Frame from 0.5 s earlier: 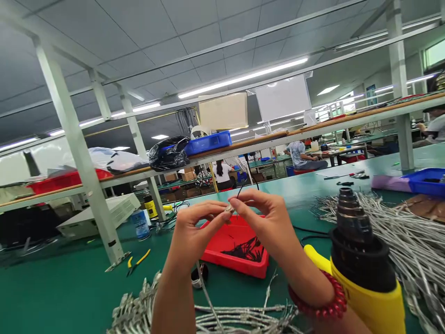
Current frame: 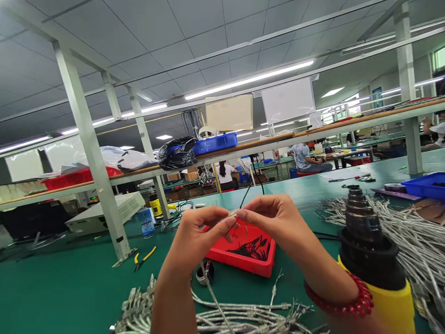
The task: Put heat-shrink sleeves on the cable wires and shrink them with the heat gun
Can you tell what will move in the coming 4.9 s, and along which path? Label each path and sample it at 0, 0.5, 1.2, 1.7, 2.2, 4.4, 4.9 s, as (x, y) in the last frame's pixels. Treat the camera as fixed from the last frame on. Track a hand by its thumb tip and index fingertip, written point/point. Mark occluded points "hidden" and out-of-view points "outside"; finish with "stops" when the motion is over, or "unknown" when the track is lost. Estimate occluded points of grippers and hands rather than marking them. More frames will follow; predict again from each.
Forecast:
yellow heat gun: (372, 274) (372, 274) (372, 274) (372, 274) (311, 231) (302, 231) (302, 231)
silver braided cable: (209, 286) (210, 292) (215, 291) (205, 272) (208, 265) hidden hidden
left hand: (239, 217)/(239, 222) (237, 210)/(237, 225) (247, 238)/(250, 252) (187, 204)/(192, 219) (218, 209)/(220, 225) (241, 223)/(252, 219) unknown
right hand: (231, 222)/(238, 219) (249, 214)/(242, 216) (239, 220)/(248, 238) outside/(432, 304) (311, 270)/(316, 250) unknown

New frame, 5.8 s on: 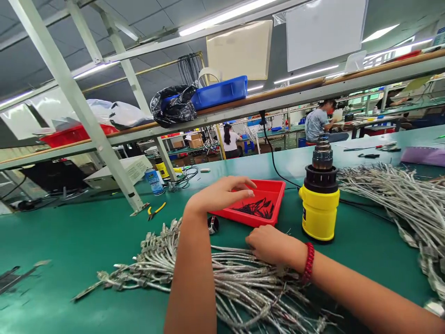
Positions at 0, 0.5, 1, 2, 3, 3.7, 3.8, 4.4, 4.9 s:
silver braided cable: (233, 250) (226, 230) (219, 222) (237, 223) (237, 224) (239, 225) stops
black heat-shrink sleeve: hidden hidden hidden hidden (285, 160) (296, 154) (296, 154) (300, 152) (300, 151)
left hand: (256, 193)/(258, 192) (256, 176)/(252, 197) (243, 158)/(241, 170) (266, 171)/(267, 184) (271, 176)/(279, 183) (270, 175)/(273, 191) (270, 176)/(271, 193) (272, 175)/(270, 196) (272, 175)/(268, 196)
right hand: (254, 245)/(254, 249) (241, 217)/(229, 215) (252, 216)/(263, 226) (254, 210)/(258, 210) (294, 151)/(298, 157) (291, 152)/(298, 157) (291, 151)/(297, 157) (294, 149)/(299, 155) (294, 148)/(298, 152)

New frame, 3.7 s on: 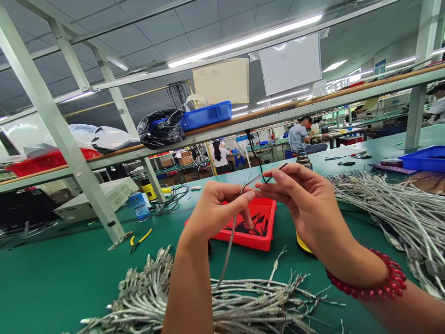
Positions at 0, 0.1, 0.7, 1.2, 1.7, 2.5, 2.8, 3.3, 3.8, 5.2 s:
silver braided cable: (229, 250) (229, 250) (231, 250) (232, 249) (231, 251) (232, 251) (232, 251) (234, 250) (237, 250) (214, 245)
black heat-shrink sleeve: (277, 173) (277, 173) (280, 170) (280, 169) (278, 170) (278, 169) (278, 170) (279, 170) (273, 172) (257, 173)
left hand: (256, 194)/(261, 209) (257, 194)/(259, 211) (259, 193)/(258, 215) (259, 193)/(257, 215) (259, 192)/(258, 212) (258, 190)/(261, 207) (258, 188)/(267, 200) (266, 185)/(272, 194) (260, 209)/(257, 197) (256, 189)/(250, 208)
right hand: (272, 171)/(279, 175) (272, 170)/(279, 174) (274, 168)/(281, 172) (275, 168)/(279, 170) (274, 166)/(277, 169) (272, 169)/(276, 170) (269, 174)/(274, 174) (267, 176)/(272, 173) (264, 178)/(269, 175) (262, 186)/(252, 181)

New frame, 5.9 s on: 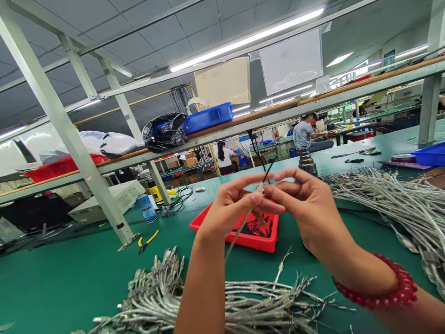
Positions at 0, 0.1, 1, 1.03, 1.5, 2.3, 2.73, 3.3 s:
black heat-shrink sleeve: (268, 173) (271, 170) (291, 166) (291, 166) (294, 166) (281, 168) (263, 177) (267, 181)
left hand: (265, 190)/(268, 173) (265, 190)/(271, 182) (279, 196)/(276, 192) (279, 195)/(275, 193) (284, 187)/(275, 192) (280, 191)/(272, 193) (261, 188)/(256, 191) (257, 191)/(254, 190)
right hand: (261, 186)/(277, 178) (258, 190)/(266, 179) (277, 174)/(281, 177) (277, 174)/(281, 176) (275, 176)/(282, 181) (264, 182)/(272, 185) (273, 181)/(266, 165) (285, 178)/(280, 180)

